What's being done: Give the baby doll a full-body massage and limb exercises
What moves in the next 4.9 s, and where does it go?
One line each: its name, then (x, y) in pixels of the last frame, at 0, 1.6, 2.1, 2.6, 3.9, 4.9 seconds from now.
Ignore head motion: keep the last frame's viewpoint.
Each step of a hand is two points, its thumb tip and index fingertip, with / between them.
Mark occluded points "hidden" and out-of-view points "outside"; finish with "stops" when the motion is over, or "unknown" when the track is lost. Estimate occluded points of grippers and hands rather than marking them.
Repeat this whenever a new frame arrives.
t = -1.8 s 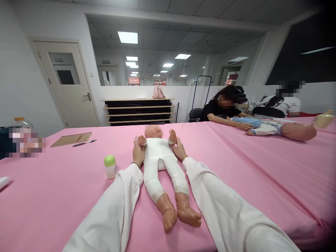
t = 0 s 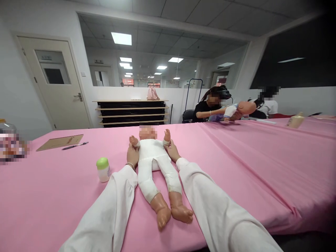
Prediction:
left hand: (137, 146)/(134, 140) (134, 154)/(137, 148) (136, 140)/(132, 136) (135, 142)/(125, 138) (140, 138)/(136, 138) (134, 153)/(134, 145)
right hand: (165, 144)/(166, 138) (166, 150)/(167, 144) (164, 138)/(163, 136) (165, 139)/(170, 132) (162, 138)/(160, 133) (169, 153)/(167, 144)

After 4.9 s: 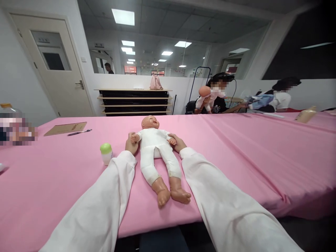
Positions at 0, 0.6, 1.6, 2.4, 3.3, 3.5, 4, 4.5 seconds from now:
left hand: (137, 141)/(136, 133) (140, 128)/(136, 125) (139, 141)/(141, 136) (139, 128)/(137, 127) (139, 140)/(139, 131) (141, 134)/(135, 128) (139, 128)/(139, 133) (139, 133)/(133, 127)
right hand: (170, 143)/(169, 134) (164, 127)/(164, 121) (171, 142)/(168, 136) (163, 128)/(164, 125) (169, 138)/(168, 132) (169, 135)/(172, 124) (165, 128)/(164, 125) (168, 132)/(173, 124)

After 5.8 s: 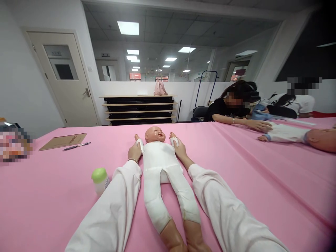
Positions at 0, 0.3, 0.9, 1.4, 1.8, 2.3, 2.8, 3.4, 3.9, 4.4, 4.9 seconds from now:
left hand: (139, 142)/(140, 143) (139, 147)/(134, 141) (140, 152)/(134, 143) (141, 140)/(142, 143) (141, 143)/(135, 138) (142, 155)/(141, 148) (140, 141)/(139, 143) (129, 146)/(129, 144) (135, 145)/(123, 141) (144, 150)/(148, 138) (131, 147)/(121, 144)
right hand: (174, 140)/(173, 137) (174, 147)/(178, 137) (177, 151)/(181, 138) (174, 139)/(172, 136) (175, 144)/(181, 134) (180, 157)/(176, 147) (176, 139)/(175, 135) (190, 147)/(197, 146) (183, 144)/(191, 136) (170, 149)/(161, 143) (189, 146)/(197, 144)

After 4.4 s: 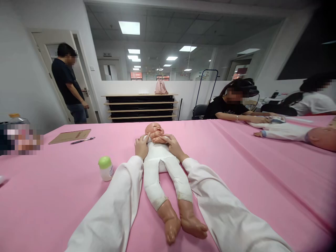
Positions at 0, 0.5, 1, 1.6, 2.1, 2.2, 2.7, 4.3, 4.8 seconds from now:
left hand: (144, 144)/(149, 133) (133, 141)/(123, 139) (141, 139)/(136, 130) (136, 141)/(126, 136) (138, 137)/(130, 130) (144, 137)/(143, 127) (143, 140)/(140, 131) (135, 138)/(124, 135) (149, 141)/(153, 133)
right hand: (168, 143)/(160, 137) (186, 140)/(194, 139) (172, 141)/(170, 131) (182, 139)/(190, 136) (173, 135)/(176, 126) (165, 139)/(159, 130) (168, 139)/(167, 129) (184, 136)/(190, 132) (163, 142)/(156, 137)

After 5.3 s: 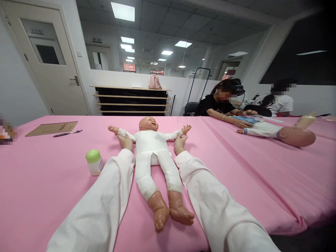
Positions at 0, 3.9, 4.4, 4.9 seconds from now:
left hand: (126, 134)/(118, 128) (137, 122)/(135, 116) (145, 126)/(147, 120) (119, 129)/(115, 124)
right hand: (178, 132)/(184, 128) (177, 161)/(165, 153) (163, 174)/(152, 165) (202, 211)/(196, 200)

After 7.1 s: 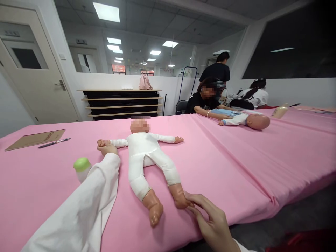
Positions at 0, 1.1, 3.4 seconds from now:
right hand: (193, 204)/(186, 199) (189, 208)/(183, 202) (171, 124)/(171, 120)

